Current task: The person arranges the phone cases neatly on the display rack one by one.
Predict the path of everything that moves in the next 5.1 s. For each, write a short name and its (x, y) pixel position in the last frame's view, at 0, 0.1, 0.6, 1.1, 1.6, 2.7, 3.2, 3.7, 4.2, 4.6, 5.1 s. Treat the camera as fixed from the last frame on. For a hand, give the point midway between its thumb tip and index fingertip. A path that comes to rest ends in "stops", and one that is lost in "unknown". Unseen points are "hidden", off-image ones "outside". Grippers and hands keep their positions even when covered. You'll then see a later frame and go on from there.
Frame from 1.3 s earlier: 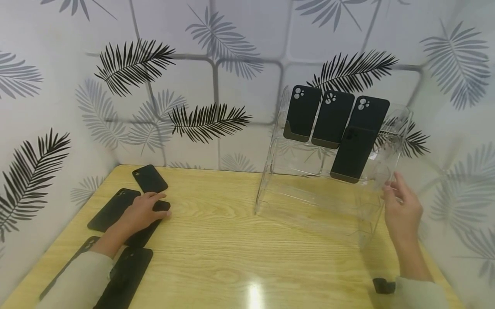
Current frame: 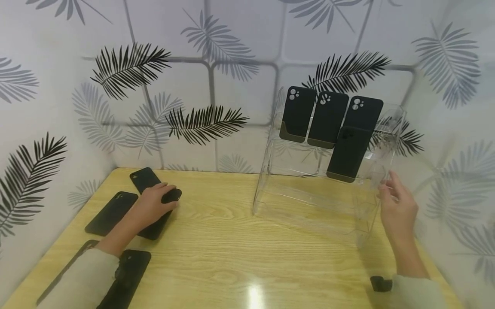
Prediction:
black phone case: (160, 214) (166, 211) (199, 189) (231, 175) (270, 162) (318, 140) (320, 143) (318, 147) stops
left hand: (184, 191) (189, 188) (217, 168) (246, 155) (279, 143) (325, 124) (326, 125) (324, 130) (326, 131) (322, 129) (277, 140)

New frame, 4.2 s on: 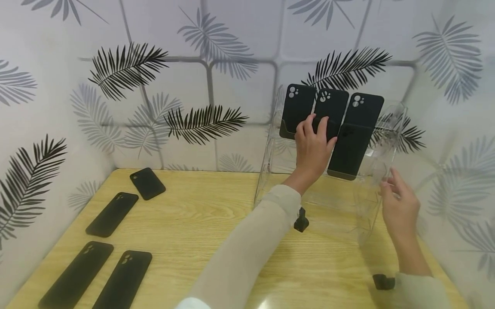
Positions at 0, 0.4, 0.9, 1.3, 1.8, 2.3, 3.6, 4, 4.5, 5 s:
black phone case: (148, 184) (148, 184) (148, 184) (148, 184) (148, 184) (149, 184) (153, 185) (158, 184) (175, 177) (191, 171)
left hand: (326, 129) (322, 128) (276, 139) (213, 144) (167, 154) (161, 164) (168, 175) (176, 169) (188, 160) (203, 153)

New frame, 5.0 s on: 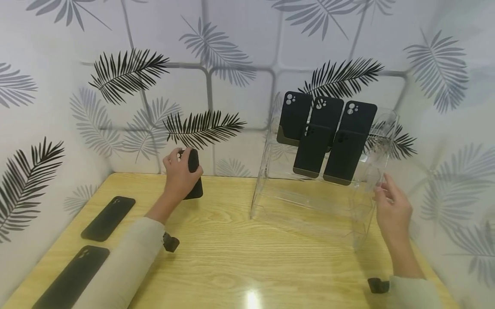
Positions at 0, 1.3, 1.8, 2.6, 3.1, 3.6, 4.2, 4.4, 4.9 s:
black phone case: (190, 174) (271, 134) (288, 124) (287, 141) stops
left hand: (202, 157) (279, 121) (293, 111) (296, 130) (296, 132) (293, 131) (256, 155) (241, 167) (192, 200)

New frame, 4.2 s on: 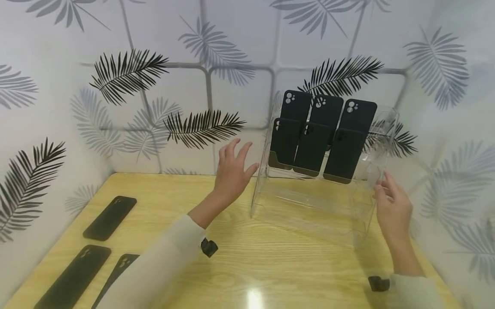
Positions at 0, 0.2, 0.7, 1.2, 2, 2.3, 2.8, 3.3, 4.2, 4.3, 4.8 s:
black phone case: (117, 276) (117, 276) (117, 276) (117, 276) (126, 286) (129, 286) (155, 268) (199, 235) (268, 198) (278, 193) (313, 176)
left hand: (255, 154) (241, 166) (192, 199) (166, 233) (157, 254) (157, 252) (179, 233) (216, 208) (279, 177) (287, 173) (318, 158)

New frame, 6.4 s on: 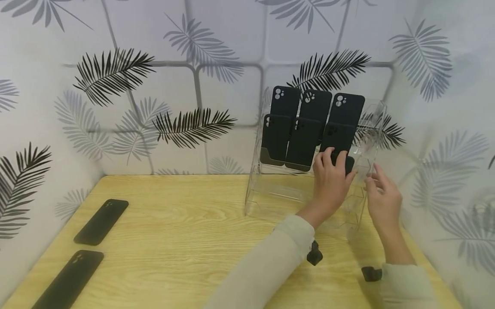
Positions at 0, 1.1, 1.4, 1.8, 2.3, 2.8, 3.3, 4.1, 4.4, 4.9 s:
black phone case: (101, 221) (101, 221) (101, 221) (101, 221) (101, 221) (104, 220) (111, 218) (178, 195) (214, 185) (270, 166)
left hand: (343, 162) (291, 163) (260, 165) (218, 174) (170, 181) (141, 195) (143, 194) (198, 170) (230, 162) (279, 145)

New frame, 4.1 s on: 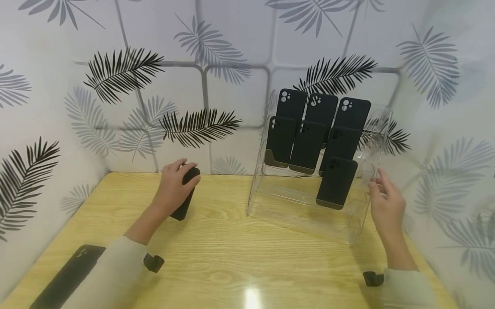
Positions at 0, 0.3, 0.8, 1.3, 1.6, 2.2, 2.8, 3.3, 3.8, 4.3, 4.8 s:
black phone case: (183, 193) (219, 184) (275, 167) (309, 168) (307, 173) stops
left hand: (203, 170) (235, 163) (285, 146) (316, 149) (316, 155) (320, 154) (298, 157) (234, 171) (171, 189) (130, 223) (122, 246)

